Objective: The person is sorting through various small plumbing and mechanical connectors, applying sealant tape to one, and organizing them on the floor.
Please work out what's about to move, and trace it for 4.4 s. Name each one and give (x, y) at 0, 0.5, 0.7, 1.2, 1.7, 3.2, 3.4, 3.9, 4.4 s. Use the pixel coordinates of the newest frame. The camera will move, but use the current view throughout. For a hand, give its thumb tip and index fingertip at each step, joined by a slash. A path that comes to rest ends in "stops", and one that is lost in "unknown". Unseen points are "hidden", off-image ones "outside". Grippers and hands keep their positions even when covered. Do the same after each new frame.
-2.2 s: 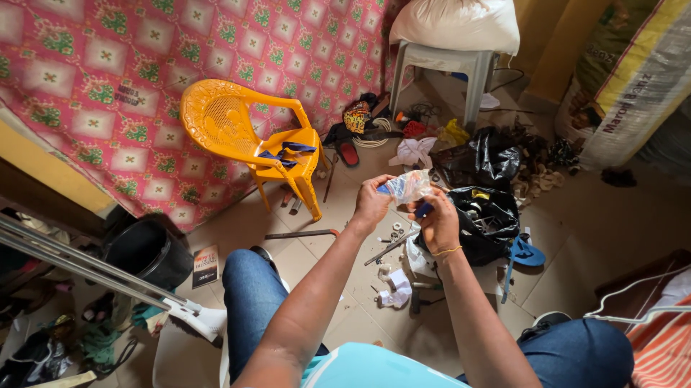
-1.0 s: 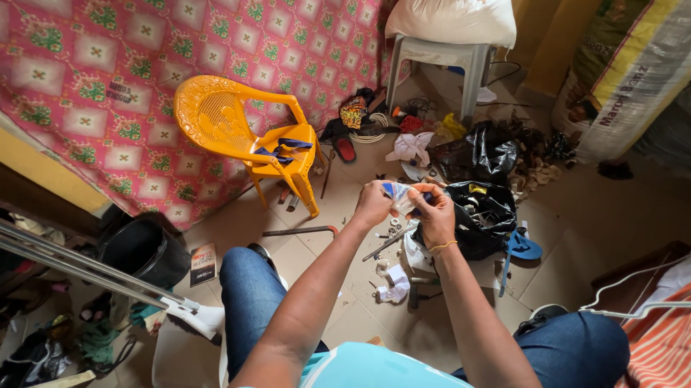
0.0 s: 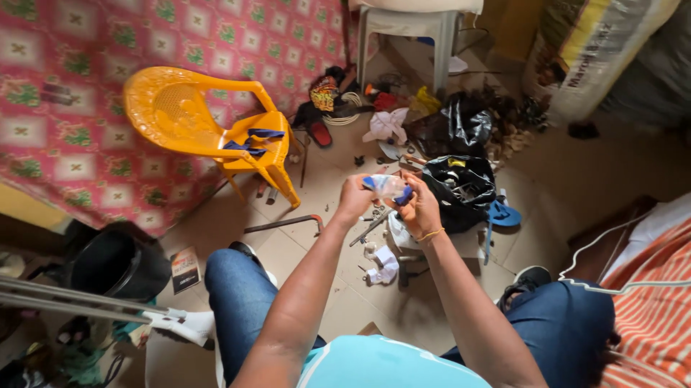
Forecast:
clear and blue plastic packet: (387, 189) (396, 201) (420, 197) (459, 208) hidden hidden hidden hidden hidden
flat grey metal strip: (369, 228) (369, 228) (369, 228) (369, 228) (369, 228) (369, 228) (369, 228) (379, 226) (340, 227)
white tape ring: (379, 206) (379, 206) (379, 206) (379, 206) hidden hidden (352, 233) hidden hidden
left hand: (382, 190)/(383, 188) (396, 202)/(391, 195) (406, 202)/(415, 197) (432, 187)/(434, 182) (368, 220)/(388, 224) (356, 235)/(358, 230) (350, 239)/(350, 235) (366, 246)/(364, 244) (347, 237)/(344, 241)
right hand: (411, 180)/(406, 173) (400, 200)/(400, 190) (423, 198)/(427, 191) (479, 203)/(485, 203) (375, 230)/(374, 221) (384, 275)/(384, 250) stops

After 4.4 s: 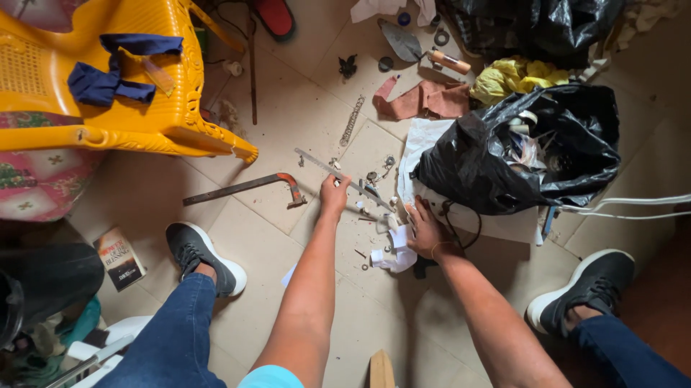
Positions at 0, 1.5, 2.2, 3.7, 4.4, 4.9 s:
open black plastic bag of parts: (520, 150) (520, 150) (520, 150) (520, 150) (526, 137) (516, 121)
flat grey metal strip: (337, 175) (318, 149) hidden hidden hidden hidden
metal coil spring: (352, 121) (352, 121) hidden (574, 111) hidden hidden
left hand: (350, 177)/(347, 179) (327, 172)/(308, 166) (366, 150)/(363, 139) (627, 132)/(660, 75) (509, 113)/(498, 113) (454, 86)/(456, 96)
right hand: (409, 241)/(407, 204) (410, 240)/(408, 202) (413, 236)/(411, 197) (606, 133)/(630, 99) (585, 154)/(608, 146) (575, 179)/(576, 180)

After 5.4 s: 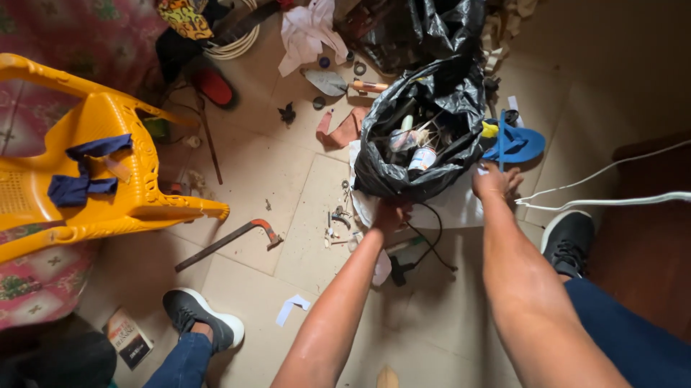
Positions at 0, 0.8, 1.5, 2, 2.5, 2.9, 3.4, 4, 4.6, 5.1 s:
open black plastic bag of parts: (421, 131) (433, 141) (412, 154) (434, 148) stops
blue hacksaw blade: (502, 142) (516, 27) hidden hidden hidden hidden hidden hidden hidden hidden
crumpled white paper strip: (381, 267) (381, 267) (381, 267) (381, 267) (381, 267) (367, 281) (345, 285) (343, 309) (271, 352) (271, 352)
left hand: (402, 206)/(412, 202) (376, 151)/(356, 165) (302, 172)/(317, 178) (325, 250)/(328, 252) (348, 271)/(339, 252) (344, 290)/(351, 265) (320, 273)/(313, 262) (346, 287)/(352, 275) (302, 293)/(303, 286) (352, 304)/(343, 291)
right hand: (476, 173)/(486, 161) (515, 101)/(567, 66) (415, 160)/(406, 149) (368, 272)/(360, 266) (400, 254)/(397, 241) (418, 244)/(406, 230) (406, 270)/(401, 263) (401, 261)/(402, 259) (400, 268)/(392, 261) (366, 283)/(375, 288)

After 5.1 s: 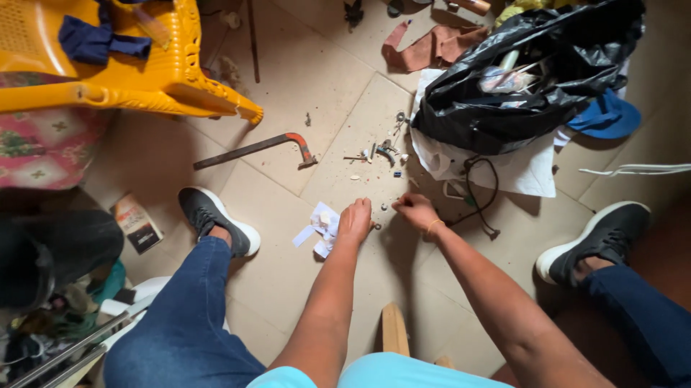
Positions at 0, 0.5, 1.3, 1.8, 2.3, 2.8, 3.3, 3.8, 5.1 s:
curved grey metal piece: (385, 155) (385, 155) (385, 155) (385, 155) (385, 155) (385, 155) (385, 155) (355, 139) (348, 153)
small orange cap: hidden hidden (399, 204) hidden hidden hidden hidden (420, 167) hidden
left hand: (372, 220)/(367, 206) (361, 181)/(359, 184) (348, 164)/(346, 161) (361, 131)/(360, 127) (387, 118)/(389, 112) (393, 122)/(389, 124) (390, 143)/(387, 133) (358, 146)/(351, 145) (350, 159)/(348, 158)
right hand: (394, 204)/(401, 211) (382, 231)/(381, 230) (395, 204)/(395, 204) (413, 153)/(408, 145) (437, 151)/(433, 139) (416, 150)/(427, 138) (422, 163)/(430, 157) (448, 162)/(446, 145) (412, 172)/(418, 170)

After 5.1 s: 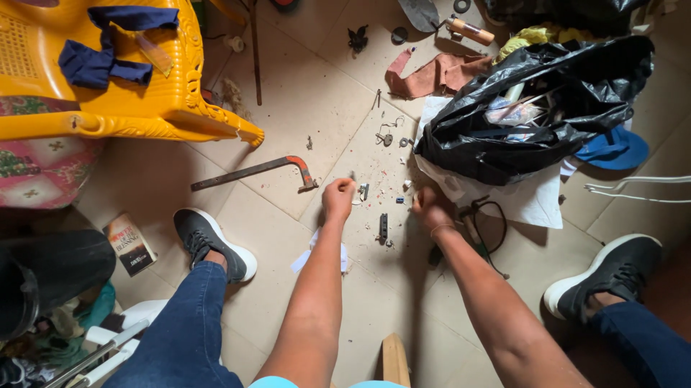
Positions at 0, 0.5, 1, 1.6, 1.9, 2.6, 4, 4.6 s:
curved grey metal piece: (351, 177) (324, 169) (324, 169) (355, 165) (362, 180) (406, 182) hidden hidden
black rectangular bar part: (383, 227) (383, 227) (383, 227) (390, 210) (399, 187) (424, 187) hidden hidden
small orange cap: hidden (419, 210) (412, 209) (411, 205) (411, 204) (430, 197) hidden hidden
left hand: (353, 184)/(351, 182) (369, 195)/(361, 198) (306, 165)/(318, 173) (363, 172)/(358, 174) (362, 173)/(367, 177) (400, 161)/(410, 161) (379, 215)/(363, 211) (335, 195)/(303, 174)
right hand: (415, 200)/(422, 197) (417, 196)/(418, 203) (404, 190)/(404, 198) (393, 215)/(401, 210) (403, 189)/(403, 187) (427, 164)/(419, 161) (415, 221)/(417, 210) (425, 217)/(420, 215)

